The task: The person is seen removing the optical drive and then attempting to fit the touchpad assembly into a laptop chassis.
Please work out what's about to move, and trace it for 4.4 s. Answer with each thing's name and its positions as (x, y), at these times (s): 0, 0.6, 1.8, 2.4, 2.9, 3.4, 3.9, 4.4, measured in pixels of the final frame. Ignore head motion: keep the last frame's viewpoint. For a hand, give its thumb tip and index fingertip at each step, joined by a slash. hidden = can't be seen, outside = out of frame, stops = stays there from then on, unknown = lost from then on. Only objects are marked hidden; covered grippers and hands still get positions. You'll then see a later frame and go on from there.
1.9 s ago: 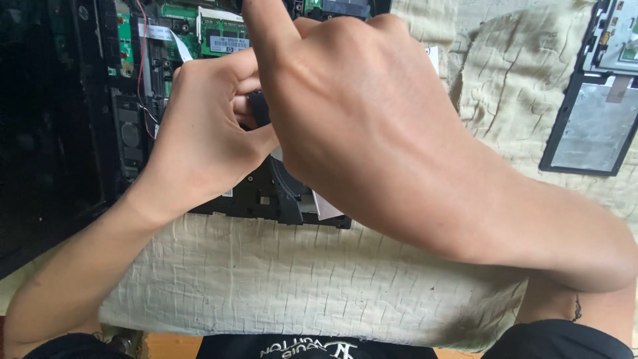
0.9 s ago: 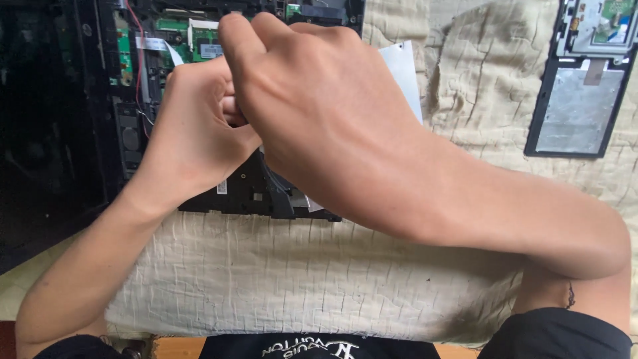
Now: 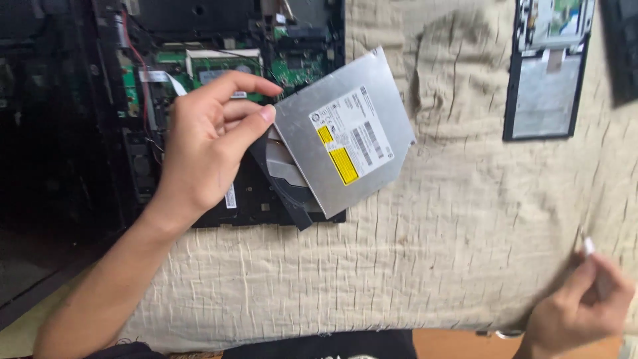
small white screwdriver: (589, 249) (581, 285) (582, 275) (577, 277) stops
left hand: (268, 115)/(279, 96) (272, 121)/(279, 111) (271, 124)/(261, 121) (274, 119)/(267, 110) (276, 120)/(268, 108) (278, 119)/(268, 104) (278, 121)/(267, 104) (275, 125)/(264, 108)
right hand: (598, 260)/(602, 252) (593, 294)/(589, 283) (598, 283)/(592, 268) (589, 287)/(582, 270) (591, 290)/(587, 275) (596, 293)/(592, 278) (594, 294)/(590, 282) (591, 291)/(588, 274)

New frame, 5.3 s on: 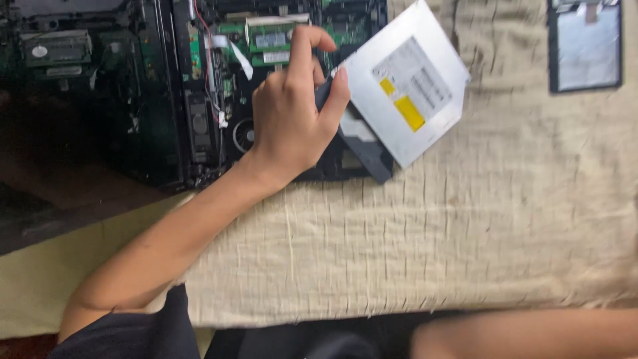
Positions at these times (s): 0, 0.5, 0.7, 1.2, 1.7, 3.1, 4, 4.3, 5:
silver optical drive with yellow label: (401, 88) (393, 59) (399, 55) (404, 64) (409, 65) (411, 58) (416, 57) (413, 53) (408, 54)
small white screwdriver: (612, 122) (609, 14) outside outside outside hidden outside outside outside
left hand: (339, 70)/(327, 44) (411, 116)/(402, 27) (423, 118)/(398, 34) (400, 142)/(406, 111) (410, 141)/(408, 94) (400, 144)/(408, 86) (398, 144)/(411, 84) (401, 142)/(417, 82) (399, 139)/(415, 81)

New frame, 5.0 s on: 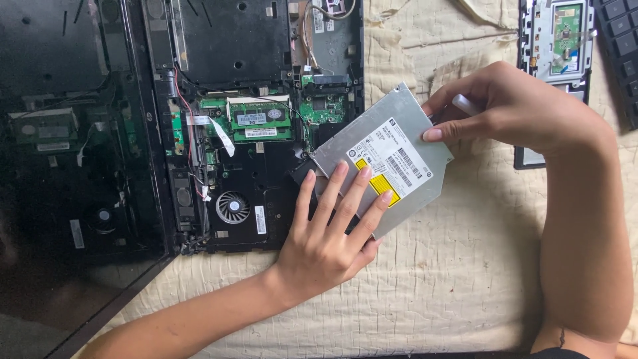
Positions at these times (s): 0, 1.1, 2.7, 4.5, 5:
small white screwdriver: (464, 105) (456, 107) (447, 103) hidden hidden
black palm rest panel with touchpad assembly: (558, 40) (558, 40) (558, 40) (558, 40) (563, 66)
left hand: (376, 237)/(386, 193) (376, 237)/(386, 193) (376, 237)/(388, 193) outside/(478, 349) (425, 235)/(450, 225)
right hand: (430, 146)/(428, 123) (426, 131)/(431, 135) (418, 115)/(410, 122) unknown

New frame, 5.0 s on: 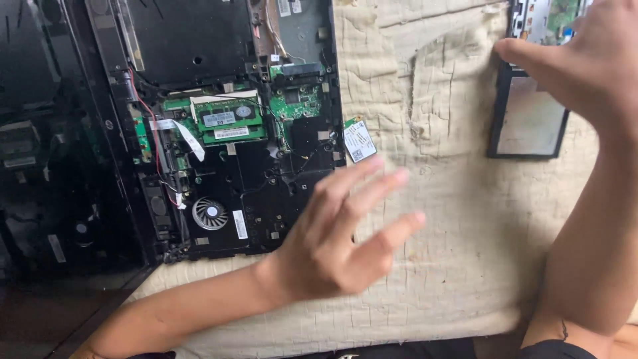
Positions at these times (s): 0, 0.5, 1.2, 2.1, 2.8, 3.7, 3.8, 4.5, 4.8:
small white screwdriver: hidden (517, 49) hidden (496, 50) (465, 58) (448, 68) (450, 65) (459, 60) (449, 66)
black palm rest panel with touchpad assembly: (548, 25) (450, 63) (349, 102) (331, 102) (336, 101) (333, 109) stops
left hand: (396, 222)/(419, 211) (377, 197)/(374, 168) (386, 181)/(381, 120) (374, 180)/(375, 115) (368, 177)/(377, 115) stops
right hand: (512, 41)/(534, 19) (455, 99)/outside (562, 4)/(523, 12) (446, 52)/(464, 36) (425, 45)/(439, 49) (431, 75)/(402, 27) (425, 67)/(408, 31) (429, 67)/(451, 27) (435, 73)/(421, 27)

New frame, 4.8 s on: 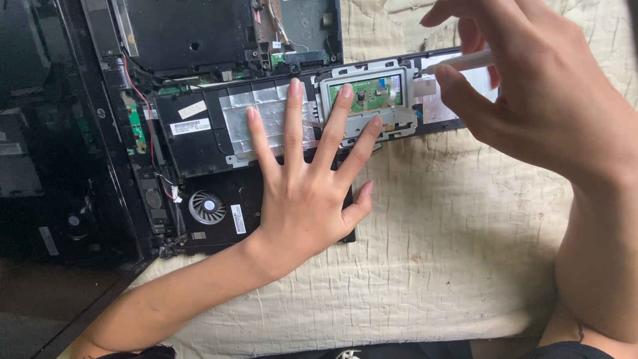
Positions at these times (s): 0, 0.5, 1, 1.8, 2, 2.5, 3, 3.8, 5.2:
small white screwdriver: (464, 62) (467, 60) (468, 59) (462, 60) (467, 63) (461, 64) (453, 54) (446, 56) (441, 114)
left hand: (370, 180)/(383, 115) (369, 179)/(383, 115) (368, 180)/(383, 115) (369, 178)/(381, 115) (369, 176)/(379, 114) (368, 177)/(381, 117) (369, 176)/(384, 116) (370, 173)/(383, 116) (369, 167)/(370, 106)
right hand: (448, 69)/(434, 18) (439, 32)/(437, 7) (441, 44)/(441, 20) (443, 64)/(441, 34) (447, 64)/(449, 38) (456, 77)/(443, 44) (454, 62)/(446, 21) (448, 62)/(437, 32) (406, 100)/(419, 101)

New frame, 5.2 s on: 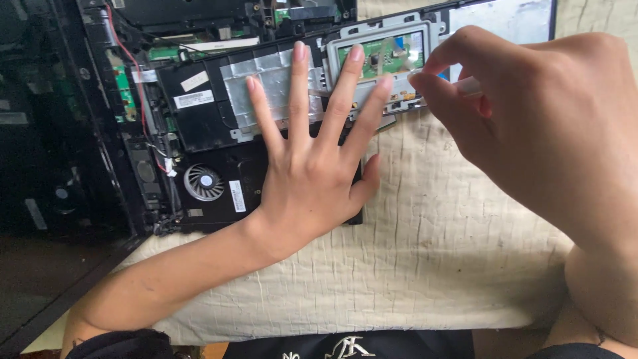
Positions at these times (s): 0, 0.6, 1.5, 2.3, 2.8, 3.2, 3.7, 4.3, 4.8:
small white screwdriver: (467, 88) (450, 105) (457, 97) (449, 96) (455, 93) (447, 97) (459, 95) (465, 82) (462, 87)
right hand: (427, 70)/(442, 72) (432, 103)/(417, 63) (437, 108)/(433, 99) (432, 105)/(411, 80) (431, 107)/(421, 77) (437, 112)/(424, 92) (427, 99)/(430, 89) (421, 75)/(423, 52) (423, 72)/(421, 59)

